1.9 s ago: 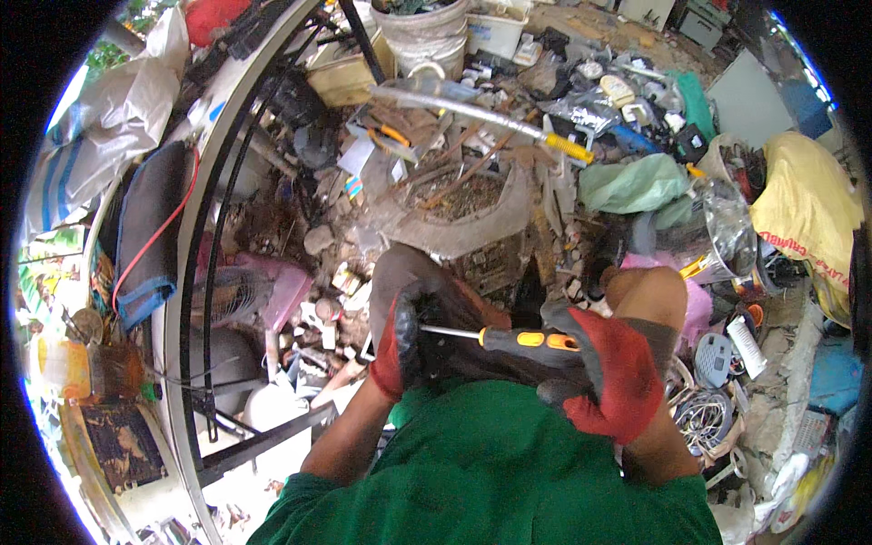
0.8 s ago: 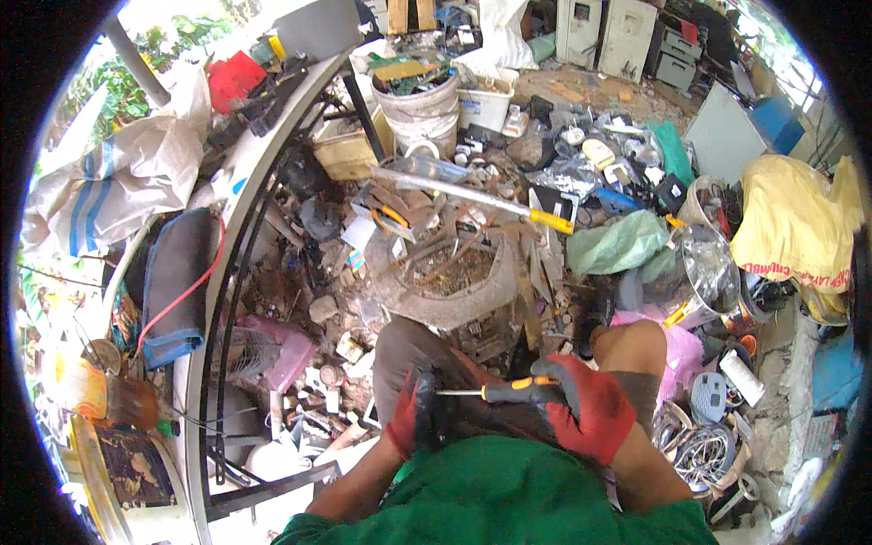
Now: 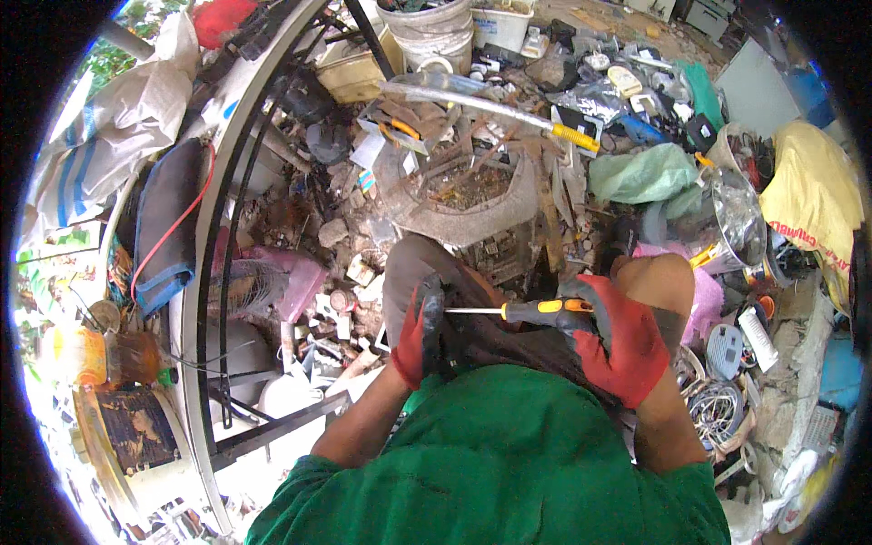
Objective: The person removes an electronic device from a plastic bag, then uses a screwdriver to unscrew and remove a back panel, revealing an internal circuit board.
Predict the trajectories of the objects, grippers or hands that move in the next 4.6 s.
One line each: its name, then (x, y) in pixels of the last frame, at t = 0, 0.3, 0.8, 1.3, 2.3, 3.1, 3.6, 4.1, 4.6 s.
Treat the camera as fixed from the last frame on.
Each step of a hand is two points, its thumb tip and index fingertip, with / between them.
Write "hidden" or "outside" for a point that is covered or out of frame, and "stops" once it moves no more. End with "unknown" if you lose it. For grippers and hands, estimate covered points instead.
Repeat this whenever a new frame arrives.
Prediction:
black and yellow screwdriver: (523, 312) (522, 318) (530, 317) (512, 325) (524, 327) (530, 337) (530, 322) stops
small black electronic device: (443, 328) (442, 332) (443, 315) (440, 313) (435, 339) (441, 337) (418, 313) (431, 313) (440, 325)
left hand: (431, 299)/(451, 289) (427, 294)/(460, 289) (400, 286)/(455, 260) (400, 294)/(439, 261) (422, 308)/(443, 288) (411, 308)/(446, 292) (365, 283)/(426, 268) (371, 294)/(433, 276) (418, 303)/(437, 287)
right hand: (576, 343)/(581, 286) (577, 350)/(576, 290) (594, 355)/(614, 295) (567, 371)/(586, 309) (585, 350)/(590, 292) (592, 374)/(598, 325) (580, 365)/(608, 314) (576, 362)/(609, 309) (601, 348)/(602, 299)

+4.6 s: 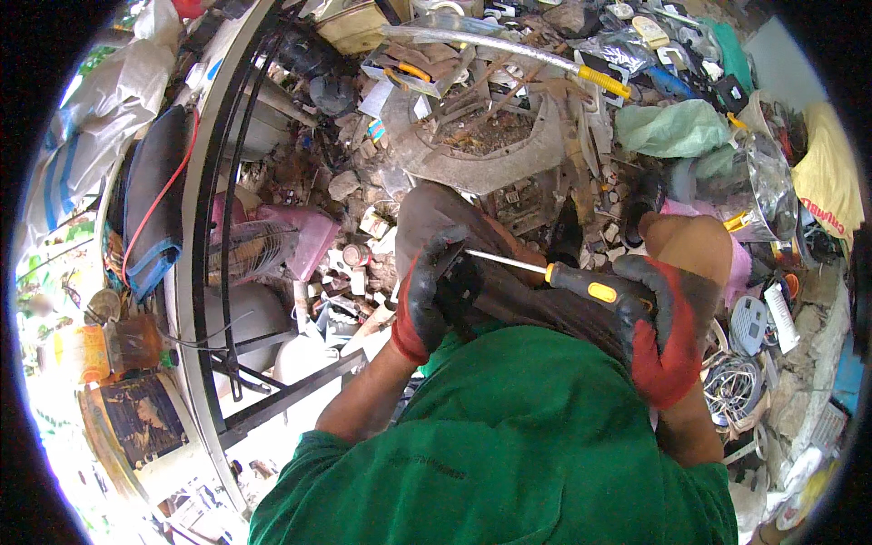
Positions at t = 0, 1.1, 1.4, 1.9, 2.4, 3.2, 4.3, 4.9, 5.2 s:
black and yellow screwdriver: (563, 277) (575, 290) (569, 283) (578, 275) (572, 271) (584, 258) (595, 265) (605, 267) (606, 269)
small black electronic device: (458, 283) (470, 302) (470, 299) (474, 296) (473, 290) (465, 276) (478, 286) (489, 292) (485, 291)
left hand: (433, 259)/(455, 240) (442, 277)/(469, 257) (441, 275)/(472, 262) (441, 271)/(467, 256) (451, 274)/(467, 252) (470, 311)/(459, 232) (499, 339)/(476, 245) (507, 344)/(488, 253) (509, 344)/(490, 253)
right hand: (639, 320)/(643, 262) (644, 338)/(648, 282) (644, 328)/(653, 270) (646, 301)/(654, 246) (650, 300)/(649, 243) (664, 293)/(670, 242) (672, 285)/(671, 237) (677, 282)/(686, 240) (683, 296)/(692, 249)

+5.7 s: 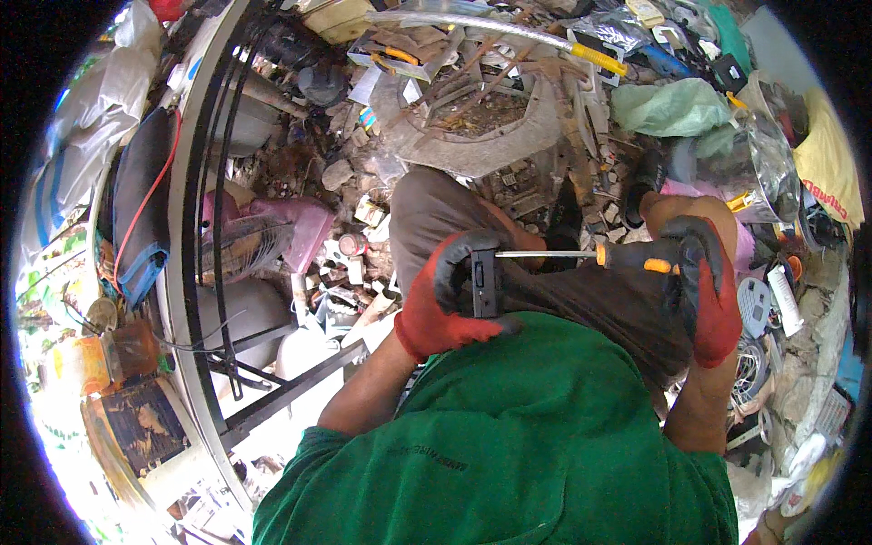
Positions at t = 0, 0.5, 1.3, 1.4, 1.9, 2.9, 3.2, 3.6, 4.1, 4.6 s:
black and yellow screwdriver: (606, 255) (606, 254) (599, 248) (610, 252) (571, 291) (556, 294) (549, 289) (556, 277) (556, 284) (559, 300)
small black electronic device: (484, 283) (477, 275) (459, 248) (448, 245) (435, 242) (438, 254) (433, 240) (435, 238) (440, 239) (450, 231)
left hand: (506, 339)/(484, 240) (497, 335)/(479, 239) (378, 228)/(462, 199) (369, 218)/(451, 188) (366, 205)/(446, 176) (375, 247)/(426, 205) (374, 233)/(421, 197) (414, 213)/(416, 196) (423, 202)/(435, 191) (429, 216)/(461, 182)
right hand: (688, 278)/(697, 227) (690, 293)/(689, 234) (674, 319)/(695, 274) (677, 327)/(705, 278) (648, 346)/(654, 300) (618, 332)/(628, 270) (601, 334)/(613, 272) (601, 311)/(618, 260) (603, 320)/(610, 269) (595, 336)/(575, 287)

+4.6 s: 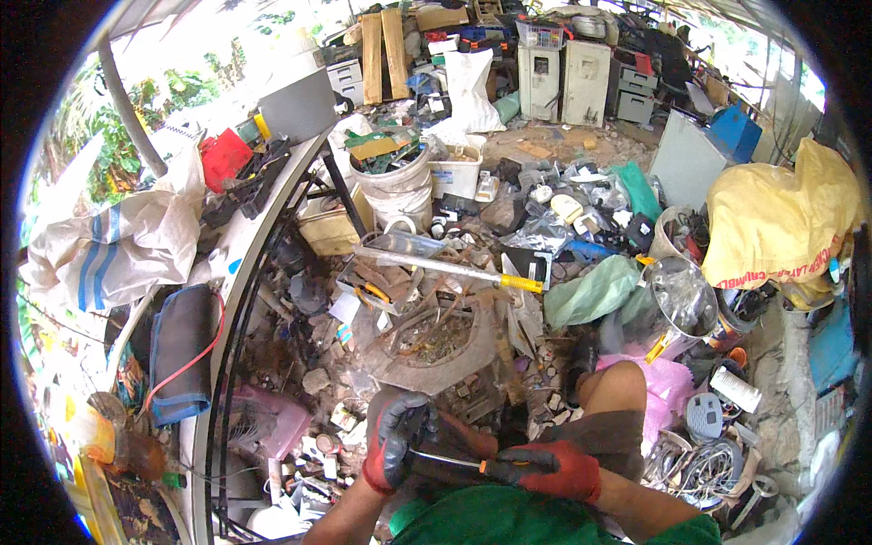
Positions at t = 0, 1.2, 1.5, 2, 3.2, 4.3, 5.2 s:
black and yellow screwdriver: (492, 469) (494, 468) (495, 451) (490, 453) (491, 449) (470, 460) (473, 464)
left hand: (399, 422)/(419, 400) (409, 430)/(425, 400) (397, 413)/(416, 397) (399, 420)/(414, 413) (403, 422)/(412, 415) (387, 423)/(423, 410) (379, 426)/(420, 413)
right hand: (521, 486)/(504, 459) (515, 489)/(502, 457) (530, 454)/(528, 424) (534, 464)/(530, 425) (528, 465)/(521, 427) (514, 490)/(498, 446) (524, 492)/(506, 460)

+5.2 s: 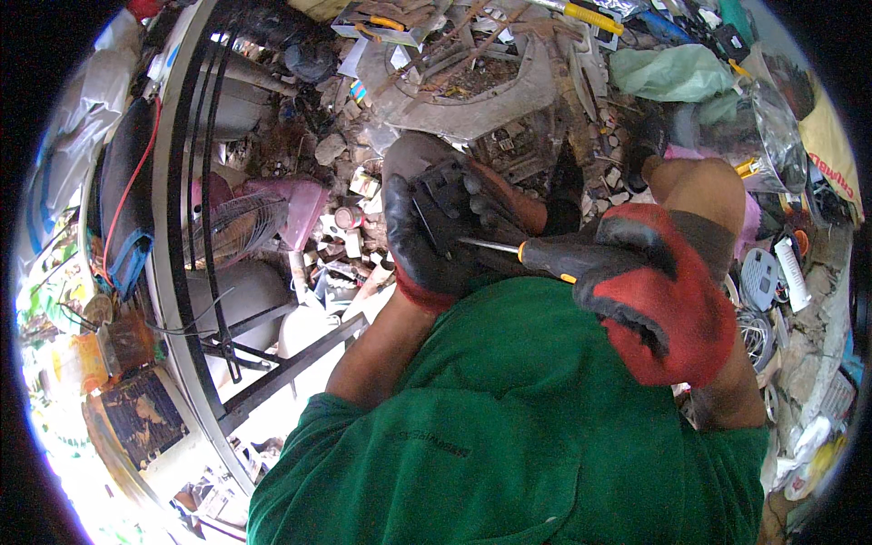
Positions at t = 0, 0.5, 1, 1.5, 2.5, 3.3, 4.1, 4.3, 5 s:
black and yellow screwdriver: (540, 255) (554, 243) (552, 225) (552, 229) (570, 234) (578, 238) (576, 221) (577, 217) (584, 220)
small black electronic device: (447, 210) (454, 208) (452, 213) (450, 209) (459, 216) (470, 217) (479, 214) stops
left hand: (391, 184)/(451, 162) (402, 181)/(463, 160) (416, 185)/(451, 163) (405, 184)/(453, 167) (416, 202)/(449, 178) (447, 197)/(469, 176) (452, 191)/(478, 178) (451, 191)/(479, 175) (455, 186)/(491, 179)
right hand: (611, 320)/(603, 261) (628, 296)/(610, 229) (621, 257)/(619, 182) (636, 263)/(620, 193) (641, 257)/(625, 196) (593, 256)/(582, 220) (551, 245)/(551, 218) (547, 237)/(541, 211) (536, 244)/(531, 226)

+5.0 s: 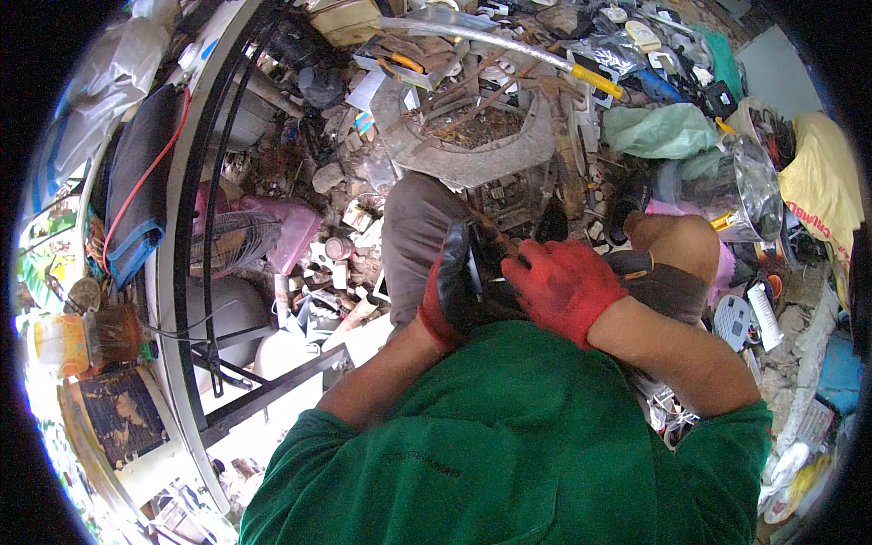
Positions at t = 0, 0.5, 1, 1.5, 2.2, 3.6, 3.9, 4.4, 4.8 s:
black and yellow screwdriver: (572, 270) (575, 267) hidden hidden hidden hidden (598, 297) (563, 276) (555, 301)
small black electronic device: (481, 262) (480, 262) (500, 261) (497, 264) (497, 269) (440, 263) (442, 280) (423, 278) (451, 286)
left hand: (459, 231)/(491, 228) (451, 226)/(496, 220) (477, 236)/(505, 217) (504, 272)/(494, 221) (499, 278)/(487, 228) (395, 262)/(443, 223) (395, 288)/(451, 219) (383, 288)/(429, 219) (428, 297)/(457, 238)
right hand: (528, 289)/(524, 273) (532, 284)/(515, 263) (510, 298)/(512, 246) (518, 310)/(514, 231) (509, 325)/(506, 235) (559, 270)/(551, 236) (598, 271)/(589, 253) (583, 328)/(592, 261) (590, 346)/(595, 293)

